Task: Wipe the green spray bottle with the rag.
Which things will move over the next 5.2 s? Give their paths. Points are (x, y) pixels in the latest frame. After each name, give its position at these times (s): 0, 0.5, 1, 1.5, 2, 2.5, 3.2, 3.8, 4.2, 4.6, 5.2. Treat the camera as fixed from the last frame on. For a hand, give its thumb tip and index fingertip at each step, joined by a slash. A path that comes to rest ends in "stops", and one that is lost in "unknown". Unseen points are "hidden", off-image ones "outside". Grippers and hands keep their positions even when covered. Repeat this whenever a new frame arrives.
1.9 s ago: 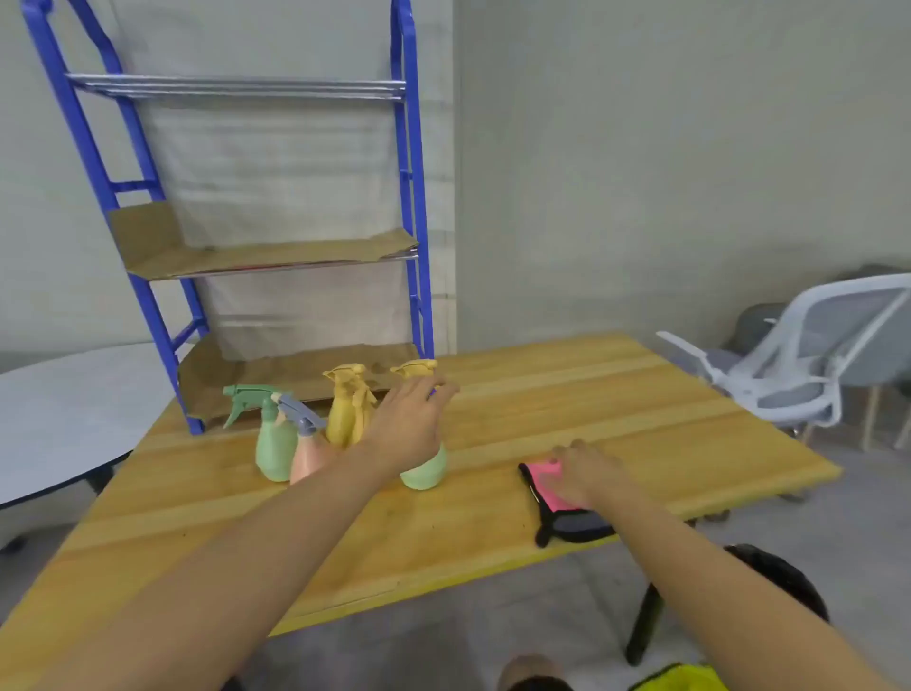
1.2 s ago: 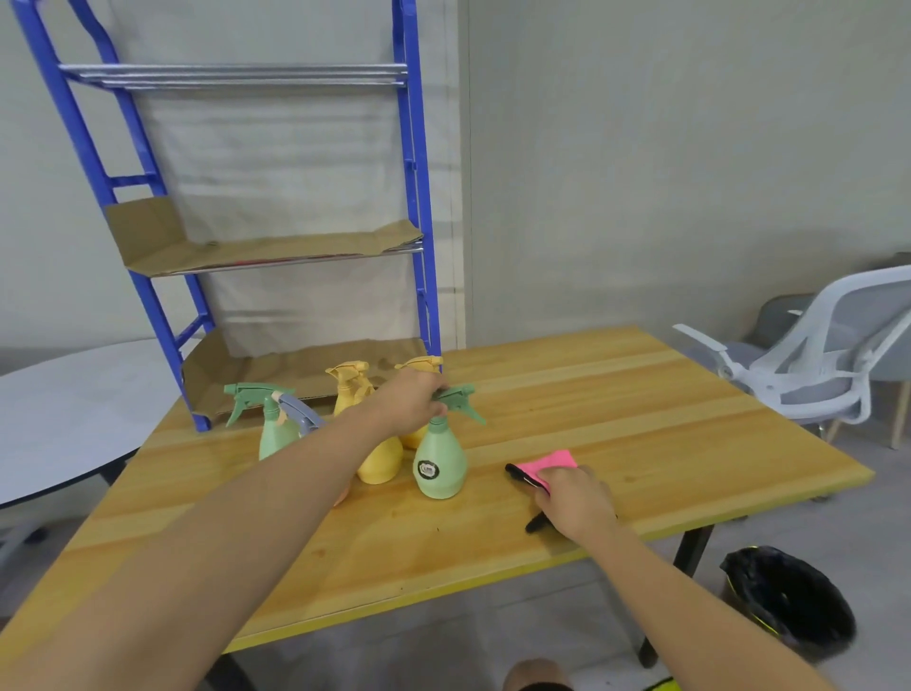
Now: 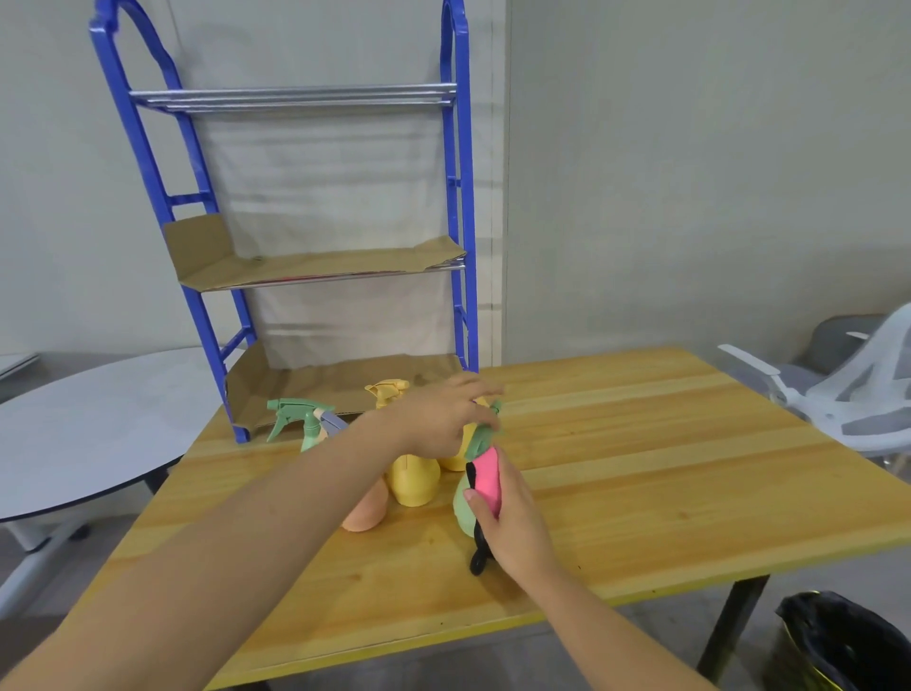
green spray bottle with round sticker: (470, 496) (483, 502) (483, 504) (478, 506) (487, 480) (471, 495) (471, 483) (462, 473) (460, 471) (460, 487) (462, 499)
pink and black rag: (485, 492) (508, 505) (500, 496) (494, 494) (505, 486) (491, 497) (479, 520) (471, 511) (468, 502) (463, 485) (472, 487)
left hand: (462, 428)/(498, 422) (489, 452)/(488, 442) (502, 446)/(490, 447) (497, 441)/(483, 446) (490, 423)/(475, 440) (486, 431)/(467, 449) (488, 433)/(469, 439) (447, 426)/(477, 435) (458, 436)/(467, 430) (481, 426)/(467, 431) (480, 425)/(454, 435)
right hand: (468, 489)/(496, 442) (502, 485)/(491, 459) (499, 489)/(503, 453) (470, 488)/(498, 447) (479, 499)/(507, 443) (492, 518)/(501, 465) (501, 558)/(460, 503) (506, 551)/(455, 503) (502, 535)/(457, 489) (499, 525)/(453, 474) (471, 532)/(455, 491)

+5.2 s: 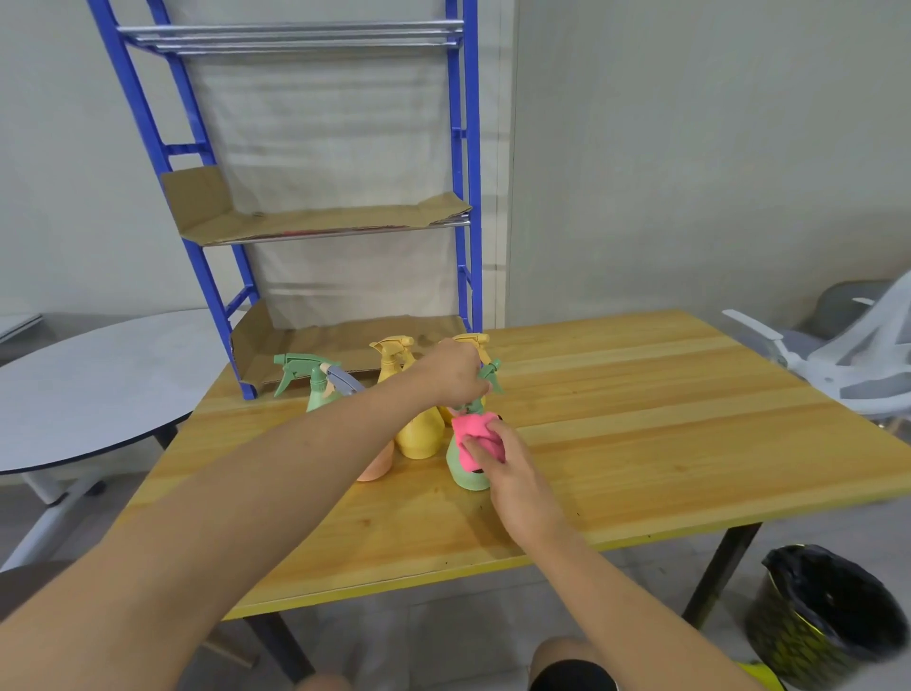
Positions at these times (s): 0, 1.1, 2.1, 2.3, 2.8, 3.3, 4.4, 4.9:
green spray bottle with round sticker: (467, 449) (472, 423) (501, 431) (495, 432) (513, 427) (515, 428) (507, 412) (511, 433)
pink and black rag: (477, 439) (465, 460) (497, 465) (525, 451) (547, 423) (538, 433) (526, 397) (555, 450)
left hand: (485, 380)/(460, 388) (477, 381)/(460, 396) (507, 412)/(494, 410) (492, 399)/(484, 402) (495, 402)/(500, 408) (518, 401)/(514, 408) (507, 395)/(524, 407) (497, 402)/(497, 409)
right hand: (475, 481)/(460, 442) (485, 496)/(464, 469) (516, 496)/(503, 478) (543, 472)/(526, 450) (554, 431)/(554, 408) (542, 446)/(549, 415) (559, 439)/(536, 391) (589, 487)/(549, 449)

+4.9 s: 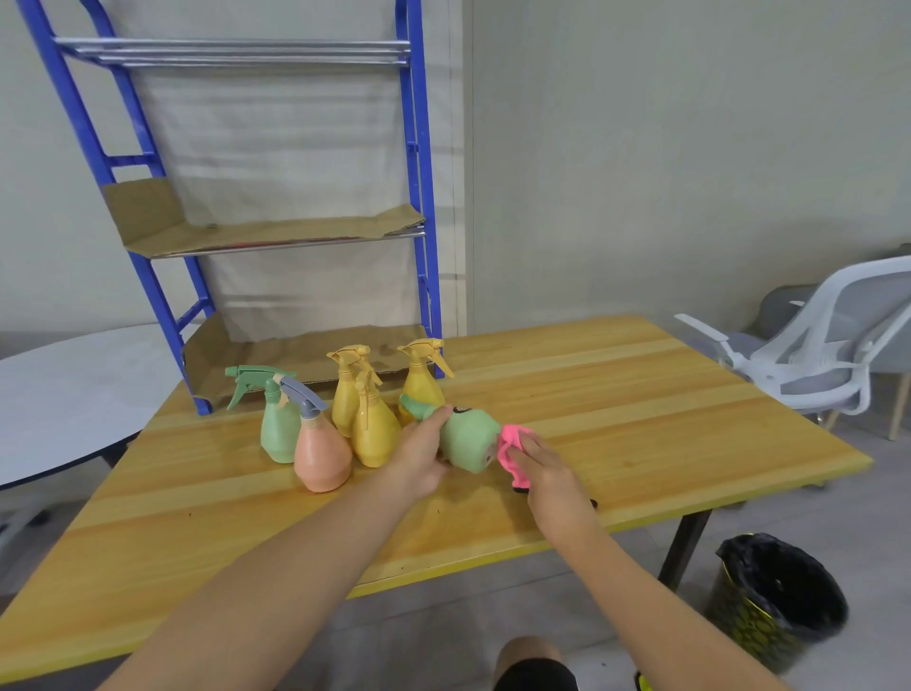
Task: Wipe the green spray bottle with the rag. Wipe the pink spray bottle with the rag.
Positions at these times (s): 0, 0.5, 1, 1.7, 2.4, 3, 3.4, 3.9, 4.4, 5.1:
green spray bottle with round sticker: (464, 436) (446, 463) (276, 527) (134, 476) (118, 444) (129, 453) stops
pink spray bottle: (322, 449) (322, 449) (322, 449) (322, 449) (322, 449) (328, 444) (327, 452) (308, 481) (317, 472) (290, 459)
pink and black rag: (515, 453) (525, 468) (532, 471) (532, 471) (532, 471) (532, 471) (493, 475) (413, 498) (387, 465) (309, 481)
left hand: (452, 407)/(454, 414) (464, 462)/(437, 429) (302, 536)/(271, 490) (146, 490)/(116, 456) (150, 463)/(127, 450) (315, 440)/(311, 426) (321, 421)/(314, 420) (300, 451)/(305, 438) (283, 431)/(285, 426) (268, 432)/(279, 425)
right hand: (543, 486)/(505, 451) (482, 485)/(459, 464) (275, 589)/(277, 513) (135, 501)/(156, 461) (220, 468)/(222, 481) (469, 468)/(468, 480) (492, 484)/(487, 458) (403, 507)/(396, 484) (382, 458)/(369, 451) (296, 502)/(291, 460)

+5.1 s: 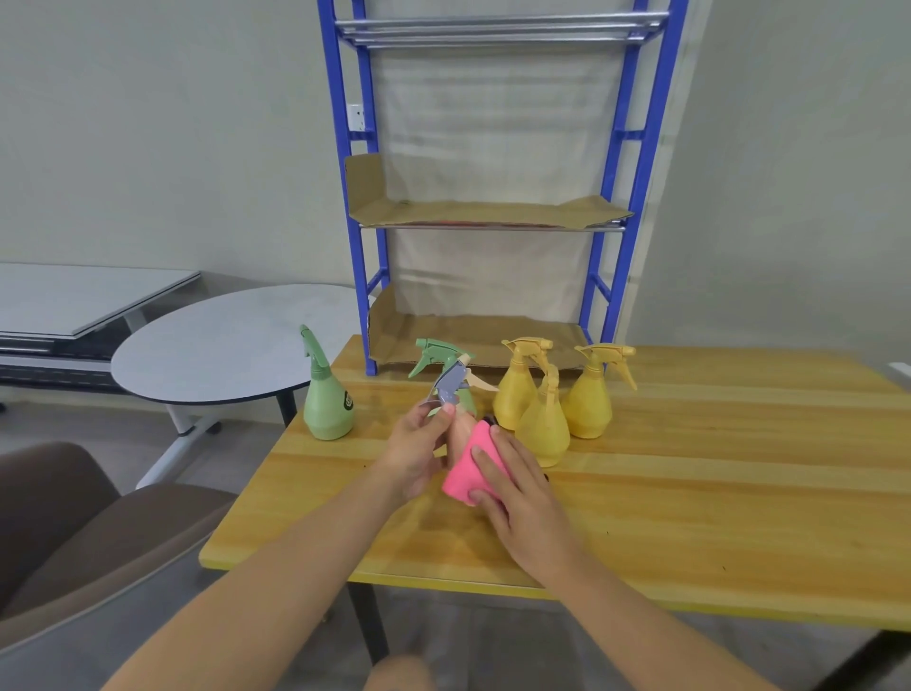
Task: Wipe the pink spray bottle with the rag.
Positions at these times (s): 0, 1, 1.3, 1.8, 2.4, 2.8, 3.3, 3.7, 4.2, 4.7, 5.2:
pink spray bottle: (461, 439) (484, 451) (480, 476) (481, 480) (494, 491) (490, 480) (476, 461) (482, 472) (477, 457) (480, 469) (464, 462)
pink and black rag: (475, 464) (502, 442) (506, 468) (508, 465) (528, 472) (527, 472) (485, 468) (487, 460) (497, 481) (495, 458) (484, 462)
left hand: (452, 409)/(460, 404) (479, 414)/(487, 406) (493, 414)/(488, 420) (487, 429)/(498, 431) (501, 469)/(505, 447) (489, 434)/(500, 438) (477, 424)/(490, 430) (480, 427)/(498, 430) (473, 422)/(484, 427) (484, 435)/(491, 427) (477, 429)/(477, 418)
right hand: (478, 486)/(475, 443) (504, 459)/(501, 415) (506, 463)/(498, 433) (512, 461)/(495, 440) (534, 460)/(512, 449) (534, 458)/(513, 445) (491, 495)/(480, 454) (495, 465)/(486, 430) (503, 494)/(493, 457) (501, 458)/(498, 421) (491, 475)/(481, 440)

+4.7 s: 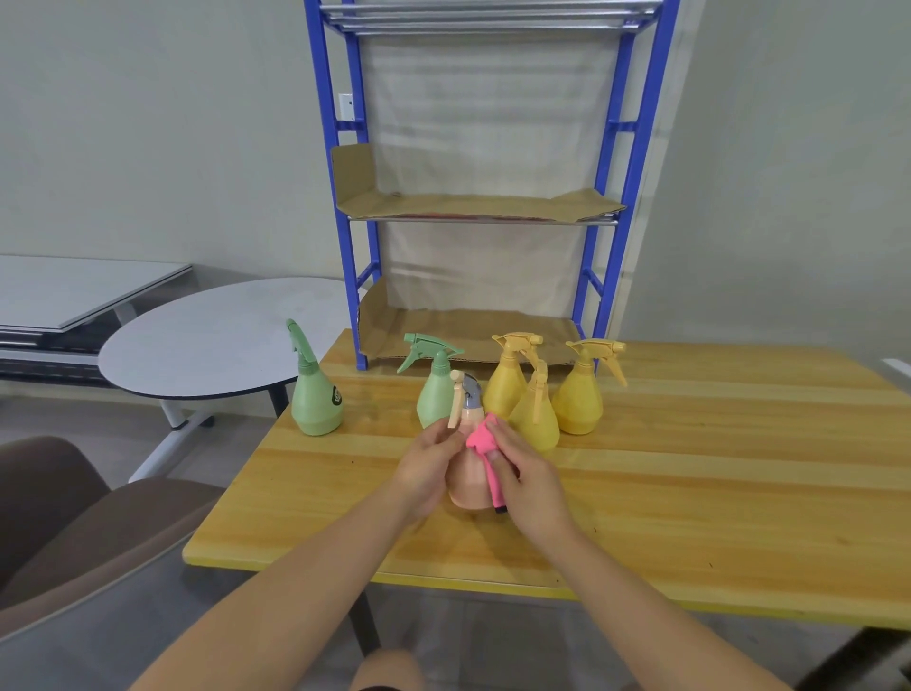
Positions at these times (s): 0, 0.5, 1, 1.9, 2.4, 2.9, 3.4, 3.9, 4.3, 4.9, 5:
pink spray bottle: (468, 466) (453, 458) (452, 445) (443, 425) (444, 434) (448, 416) (451, 435) (454, 463) (454, 465) (441, 463) (412, 461)
pink and black rag: (485, 454) (474, 458) (474, 468) (455, 440) (475, 452) (479, 463) (489, 465) (483, 377) (457, 416) (486, 417) (487, 419)
left hand: (472, 432)/(479, 424) (465, 425)/(465, 415) (460, 416)/(446, 408) (451, 404)/(444, 426) (451, 414)/(445, 421) (425, 402)/(426, 411) (434, 398)/(426, 410) (457, 429)/(446, 429) (464, 453)/(446, 422) (441, 450)/(430, 430) (419, 448)/(402, 427)
right hand: (488, 455)/(485, 417) (478, 472)/(468, 437) (473, 478)/(470, 444) (448, 472)/(440, 435) (478, 476)/(469, 440) (484, 463)/(495, 431) (494, 449)/(488, 434) (469, 396)/(465, 361) (441, 416)/(452, 406) (476, 402)/(471, 380) (479, 406)/(470, 390)

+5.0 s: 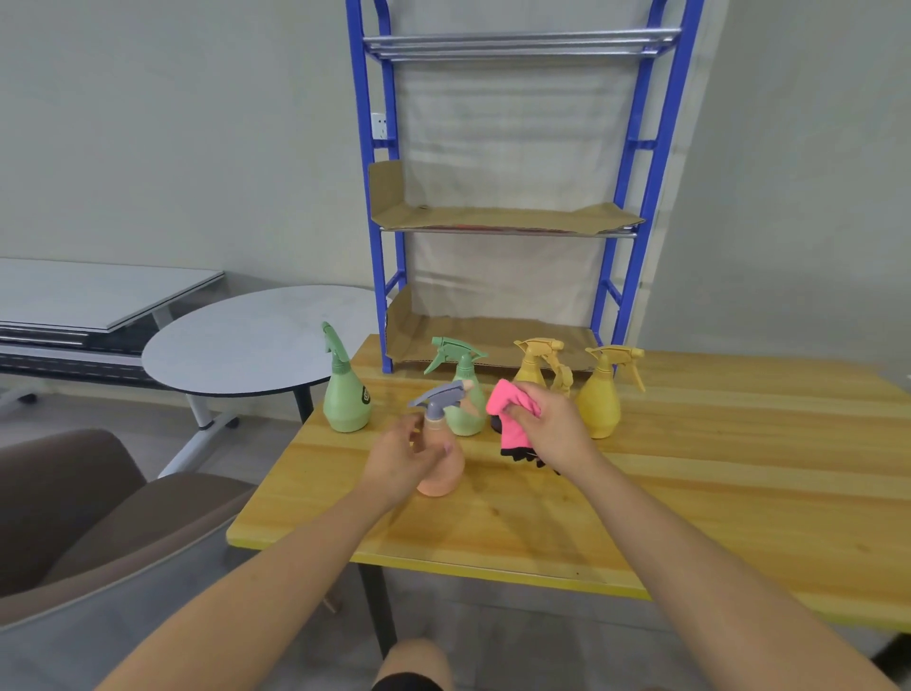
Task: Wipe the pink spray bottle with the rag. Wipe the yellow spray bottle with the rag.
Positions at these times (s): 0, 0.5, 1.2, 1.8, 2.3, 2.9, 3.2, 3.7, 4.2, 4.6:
pink spray bottle: (440, 456) (349, 450) (336, 414) stops
yellow spray bottle: (561, 388) (561, 388) (561, 388) (561, 388) (574, 420) (581, 418) (577, 424) (574, 430) (567, 432) (547, 433)
pink and black rag: (512, 417) (446, 457) (441, 469) (571, 481) (621, 491) (622, 481) (618, 480) (616, 476) (630, 453) (607, 458)
left hand: (447, 444)/(430, 424) (361, 474)/(323, 438) (359, 431)/(310, 415) (511, 432)/(506, 412) (575, 398)/(565, 391) (589, 414)/(542, 361) (562, 376)/(557, 366) (576, 394)/(559, 390) (530, 387)/(519, 394) (495, 391)/(492, 400)
right hand: (505, 405)/(497, 390) (438, 442)/(431, 451) (454, 475)/(437, 478) (588, 483)/(567, 457) (631, 508)/(607, 470) (633, 474)/(615, 462) (634, 490)/(618, 480) (634, 490)/(625, 484) (655, 425)/(630, 436) (615, 414)/(622, 449)

